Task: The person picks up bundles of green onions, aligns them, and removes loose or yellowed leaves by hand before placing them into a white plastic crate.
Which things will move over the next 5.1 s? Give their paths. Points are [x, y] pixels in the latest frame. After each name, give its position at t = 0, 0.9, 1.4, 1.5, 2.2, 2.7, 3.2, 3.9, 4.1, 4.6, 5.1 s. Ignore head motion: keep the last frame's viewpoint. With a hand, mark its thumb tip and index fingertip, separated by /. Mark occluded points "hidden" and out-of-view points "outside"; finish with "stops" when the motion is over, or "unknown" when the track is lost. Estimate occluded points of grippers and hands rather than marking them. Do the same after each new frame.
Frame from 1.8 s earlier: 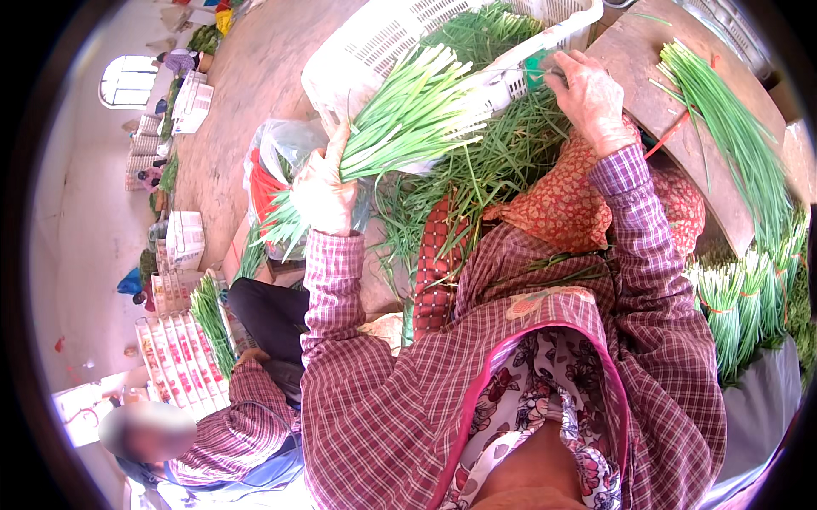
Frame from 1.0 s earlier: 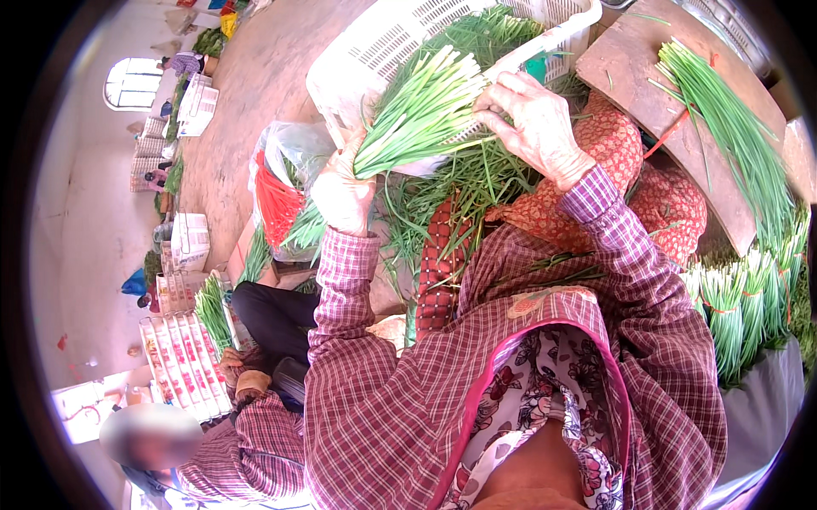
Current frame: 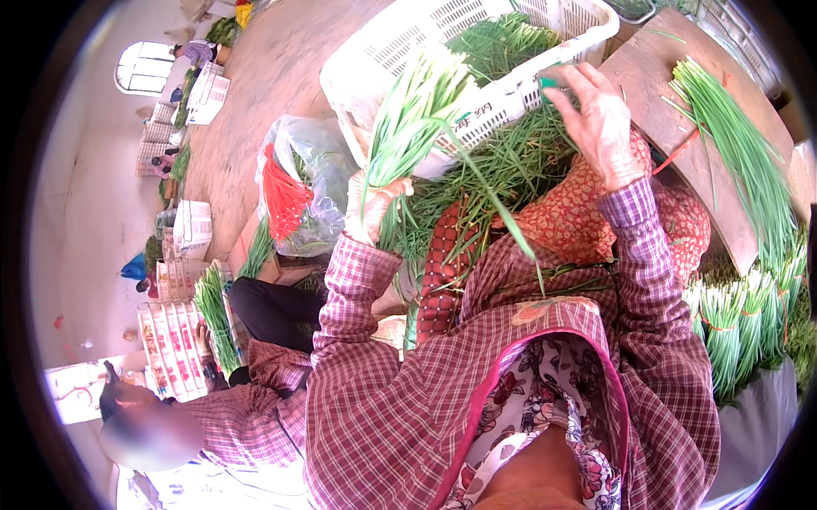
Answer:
bunch of green onions: [406, 130] [428, 153] [440, 151] [440, 153] [438, 152] [441, 153] [447, 156] [442, 137] [506, 121] [574, 170] [544, 170]
left hand: [404, 184]/[403, 162] [430, 204]/[432, 190] [436, 210]/[443, 194] [435, 210]/[443, 194] [433, 209]/[442, 199] [436, 214]/[444, 200] [437, 219]/[447, 200] [444, 190]/[454, 184] [522, 186]/[532, 172] [507, 234]/[524, 198] [524, 113]/[523, 84]
right hand: [553, 90]/[554, 76] [566, 54]/[564, 47] [493, 83]/[501, 69] [506, 72]/[516, 63] [485, 70]/[489, 55] [491, 65]/[497, 53] [505, 50]/[508, 32] [540, 81]/[541, 55] [566, 53]/[526, 47] [603, 94]/[552, 76] [527, 100]/[521, 72]

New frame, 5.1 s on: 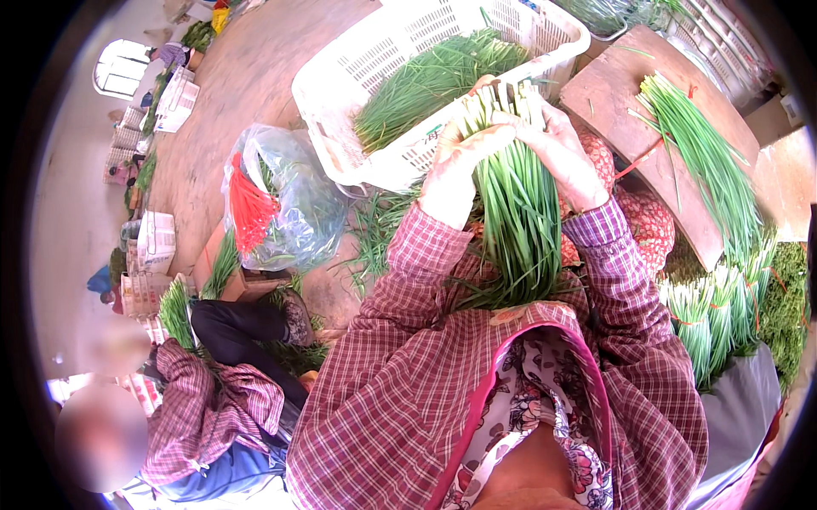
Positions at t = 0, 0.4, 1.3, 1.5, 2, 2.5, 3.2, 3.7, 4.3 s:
bunch of green onions: [517, 189] [516, 192] [353, 195] [365, 185] [387, 175] [397, 181] [394, 175] [392, 178] [424, 198]
left hand: [500, 134]/[500, 105] [492, 132]/[487, 104] [254, 140]/[262, 143] [265, 124]/[272, 127] [299, 104]/[304, 95] [314, 93]/[317, 90] [345, 114]/[342, 96] [279, 120]/[284, 108] [357, 136]/[368, 101]
right hand: [504, 121]/[498, 92] [503, 114]/[498, 100] [590, 14]/[591, 7] [438, 56]/[444, 41] [363, 148]/[364, 132] [374, 153]/[383, 129] [390, 147]/[398, 148] [384, 74]/[389, 69] [363, 130]/[356, 110]

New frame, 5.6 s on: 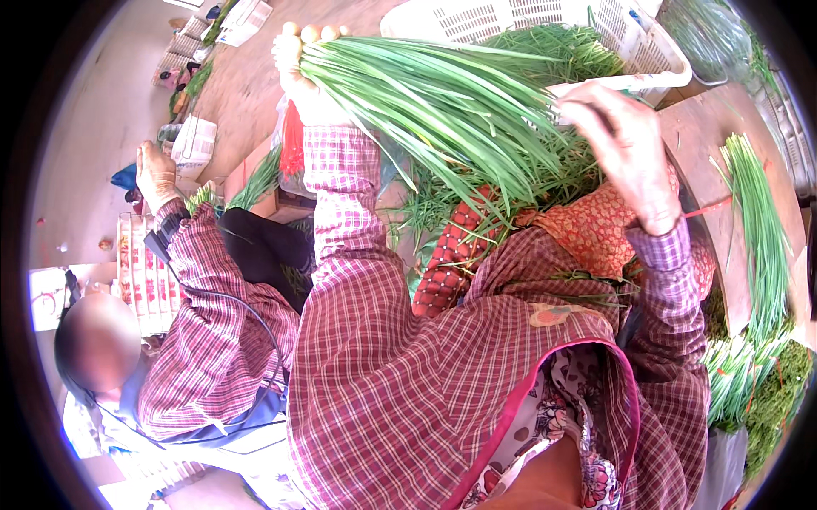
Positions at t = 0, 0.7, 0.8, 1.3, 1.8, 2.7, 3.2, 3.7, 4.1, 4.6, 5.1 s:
bunch of green onions: [421, 99] [450, 97] [455, 96] [457, 76] [475, 82] [485, 66] [518, 116] [573, 146] [597, 212] [595, 207] [589, 209]
left hand: [285, 38]/[292, 37] [327, 16]/[339, 32] [323, 20]/[335, 33] [352, 10]/[354, 12] outside outside [532, 26]/[526, 8] [672, 211]/[677, 201] [637, 325]/[638, 317] [640, 322]/[652, 316] [639, 321]/[642, 314]
right hand: [568, 108]/[569, 103] [553, 87]/[549, 87] [580, 92]/[565, 94] [495, 122]/[506, 110] [546, 107]/[558, 107] [495, 115]/[507, 126] [703, 72]/[664, 78] [648, 181]/[648, 144] [673, 215]/[670, 206] [624, 200]/[633, 196] [591, 142]/[584, 134]

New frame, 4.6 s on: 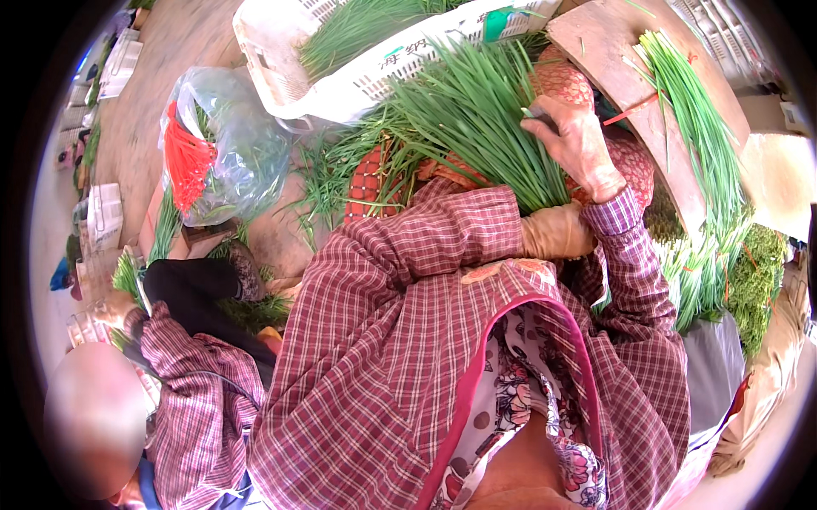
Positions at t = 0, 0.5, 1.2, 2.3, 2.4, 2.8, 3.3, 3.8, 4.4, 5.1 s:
bunch of green onions: [500, 134] [495, 137] [485, 134] [487, 133] [486, 130] [493, 132] [494, 134] [323, 56] [325, 55] outside
left hand: [584, 239]/[595, 229] [583, 237]/[585, 229] [580, 239]/[598, 233] [574, 239]/[578, 233] [580, 237]/[587, 231] [586, 247]/[598, 236] [599, 236]/[617, 216] [153, 52]/[167, 58] [166, 52]/[175, 59] unknown
right hand: [528, 120]/[537, 113] [470, 67]/[460, 62] [469, 118]/[474, 109] [450, 46]/[456, 40] [428, 42]/[435, 33] [396, 109]/[403, 97] [402, 44]/[372, 20] [472, 70]/[452, 42] [551, 29]/[545, 18] unknown

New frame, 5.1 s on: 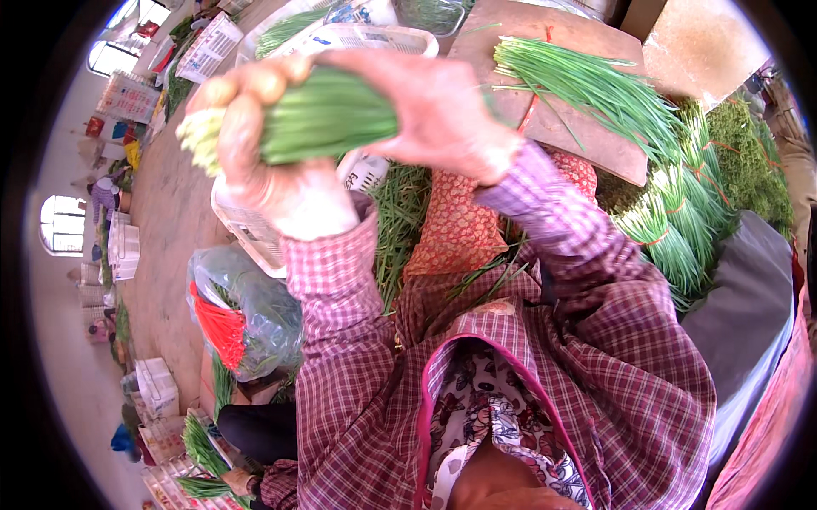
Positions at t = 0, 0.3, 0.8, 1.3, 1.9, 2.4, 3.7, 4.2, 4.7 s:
bunch of green onions: [334, 115] [538, 48] [564, 74] [602, 56] stops
bunch of green onions: hidden hidden hidden hidden hidden hidden [306, 170] [304, 151] [306, 155]
white plastic crate: [313, 147] [313, 147] [313, 147] [326, 143] [313, 164] [290, 174] [278, 170] [294, 150] [304, 150]
left hand: [241, 115]/[227, 92] [446, 24]/[454, 11] [362, 147]/[362, 127] [232, 228]/[210, 231] [242, 227]/[208, 236] [243, 228]/[208, 236] [245, 232]/[210, 235] [258, 227]/[232, 208] [293, 188]/[284, 189]
right hand: [346, 140]/[317, 65] [546, 63]/[531, 7] [564, 98]/[563, 47] [518, 65]/outside [299, 209]/[269, 190] [308, 224]/[276, 211] [294, 209]/[275, 201] [281, 173]/[278, 163] [285, 170]/[279, 154]

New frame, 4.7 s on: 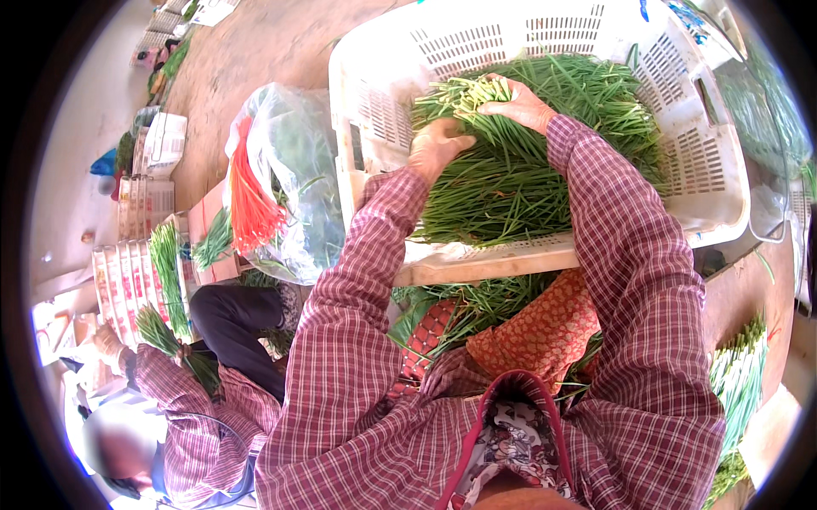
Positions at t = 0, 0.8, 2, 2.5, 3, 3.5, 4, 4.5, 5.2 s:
bunch of green onions: [511, 117] [502, 120] [499, 112] [687, 177] [571, 400] [518, 374] [495, 343] [448, 263] [466, 276]
left hand: [467, 135]/[453, 119] [454, 120]/[449, 103] [483, 171]/[472, 123] [467, 126]/[467, 104] [542, 415]/[626, 367] [477, 435]/[508, 392] [462, 386]/[479, 356] [385, 290]/[403, 273] [408, 286]/[414, 243]
right hand: [478, 112]/[481, 79] [475, 122]/[476, 86] [461, 104]/[459, 74] unknown

